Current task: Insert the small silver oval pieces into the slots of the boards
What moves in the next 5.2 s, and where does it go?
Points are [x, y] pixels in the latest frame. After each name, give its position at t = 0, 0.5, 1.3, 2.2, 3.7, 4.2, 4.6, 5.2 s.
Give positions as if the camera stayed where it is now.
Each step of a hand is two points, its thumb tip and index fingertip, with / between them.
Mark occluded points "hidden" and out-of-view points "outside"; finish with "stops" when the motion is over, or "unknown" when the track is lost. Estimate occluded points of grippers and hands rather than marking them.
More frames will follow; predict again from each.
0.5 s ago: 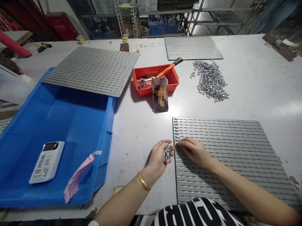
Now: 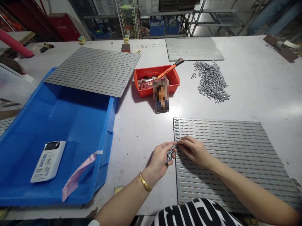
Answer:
handful of small silver oval pieces: [169, 155] [169, 155] [171, 158] [167, 152] [165, 161] [166, 164] [168, 165] [163, 159]
left hand: [176, 144]/[177, 144] [175, 144]/[177, 144] [180, 148]/[178, 150] [173, 144]/[173, 143] [171, 151]/[170, 149] [175, 157]/[174, 154] [177, 158]/[173, 156] [166, 148]/[166, 148]
right hand: [182, 146]/[177, 145] [178, 148]/[173, 145] [182, 151]/[180, 151] [183, 149]/[178, 150] [185, 154]/[179, 154] [184, 156]/[177, 153] [178, 156]/[173, 155] [186, 159]/[180, 158]

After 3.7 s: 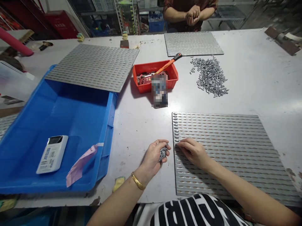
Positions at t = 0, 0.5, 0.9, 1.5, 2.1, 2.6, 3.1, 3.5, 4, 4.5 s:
handful of small silver oval pieces: [163, 153] [164, 155] [166, 156] [161, 151] [165, 156] [165, 156] [165, 156] [166, 158] [163, 154] [164, 157]
left hand: [168, 143]/[168, 141] [173, 148]/[171, 146] [175, 150]/[171, 148] [164, 141]/[164, 140] [171, 146]/[171, 144] [172, 145]/[172, 148] [173, 146]/[171, 147] [176, 148]/[173, 151] [169, 143]/[169, 143] [173, 145]/[172, 146]
right hand: [182, 147]/[177, 147] [181, 148]/[175, 145] [175, 148]/[171, 147] [183, 151]/[178, 150] [182, 150]/[176, 148] [175, 150]/[170, 146] [176, 149]/[175, 150] [180, 154]/[175, 152] [185, 157]/[179, 156] [182, 155]/[176, 154]

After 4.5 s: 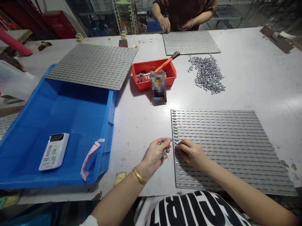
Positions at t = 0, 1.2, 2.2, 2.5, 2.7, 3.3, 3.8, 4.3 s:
handful of small silver oval pieces: [163, 151] [156, 156] [166, 167] [167, 169] [168, 169] [168, 171] [171, 172] [156, 165]
left hand: [172, 140]/[171, 141] [158, 147]/[161, 147] [167, 155]/[170, 156] [170, 158]/[170, 156] [170, 157]/[171, 157] [172, 158]/[170, 161] [173, 157]/[174, 160] [156, 152]/[158, 155]
right hand: [181, 149]/[176, 149] [186, 156]/[181, 156] [180, 152]/[177, 153] [179, 152]/[177, 153] [180, 152]/[178, 154] [181, 154]/[176, 153] [178, 162]/[172, 160] [187, 160]/[182, 159]

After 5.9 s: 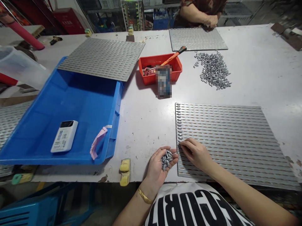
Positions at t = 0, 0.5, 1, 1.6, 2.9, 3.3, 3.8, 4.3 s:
handful of small silver oval pieces: [166, 160] [166, 160] [165, 160] [165, 160] [168, 162] [170, 163] [171, 164] [171, 169]
left hand: [167, 150]/[169, 148] [166, 150]/[169, 148] [166, 150]/[169, 148] [165, 150]/[168, 148] [169, 152]/[172, 148] [172, 152]/[173, 149] [172, 153]/[173, 151] [174, 155]/[176, 154]
right hand: [184, 147]/[180, 146] [183, 146]/[181, 147] [182, 146]/[182, 147] [184, 146]/[183, 148] [177, 154]/[170, 150] [177, 156]/[172, 156] [179, 158]/[173, 158] [182, 156]/[178, 157]

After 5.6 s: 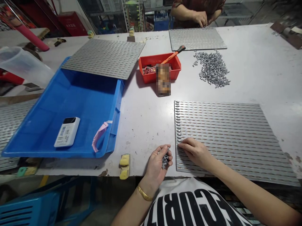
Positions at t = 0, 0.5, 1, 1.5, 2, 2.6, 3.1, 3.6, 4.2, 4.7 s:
left hand: [167, 146]/[169, 146] [170, 146]/[171, 150] [172, 149]/[172, 150] [168, 149]/[168, 148] [168, 150]/[169, 148] [170, 150]/[170, 149] [171, 150]/[172, 150] [173, 151]/[173, 153] [163, 149]/[168, 147] [164, 151]/[166, 148]
right hand: [186, 147]/[178, 146] [175, 150]/[170, 149] [177, 151]/[173, 152] [185, 152]/[179, 151] [184, 151]/[179, 152] [174, 151]/[171, 152] [177, 151]/[170, 149] [178, 154]/[174, 154] [187, 153]/[182, 151] [184, 155]/[178, 154]

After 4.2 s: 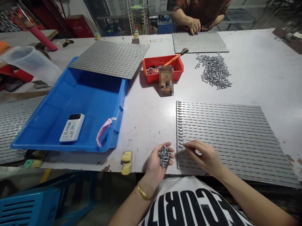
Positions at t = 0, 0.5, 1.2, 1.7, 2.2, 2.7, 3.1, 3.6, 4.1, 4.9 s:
handful of small silver oval pieces: [164, 156] [164, 159] [168, 161] [168, 162] [162, 157] [169, 163] [168, 166] [163, 164] [163, 165] [165, 167]
left hand: [164, 146]/[169, 144] [165, 148]/[167, 146] [170, 148]/[170, 151] [174, 151]/[174, 150] [163, 147]/[165, 144] [169, 151]/[173, 149] [172, 151]/[172, 155] [169, 152]/[167, 151] [169, 152]/[168, 151] [172, 155]/[171, 154]
right hand: [188, 150]/[183, 148] [185, 153]/[179, 152] [181, 153]/[177, 151] [178, 153]/[175, 153] [187, 158]/[180, 156] [186, 158]/[179, 156] [176, 153]/[173, 154] [189, 159]/[184, 158] [184, 159]/[180, 160] [176, 158]/[170, 155]

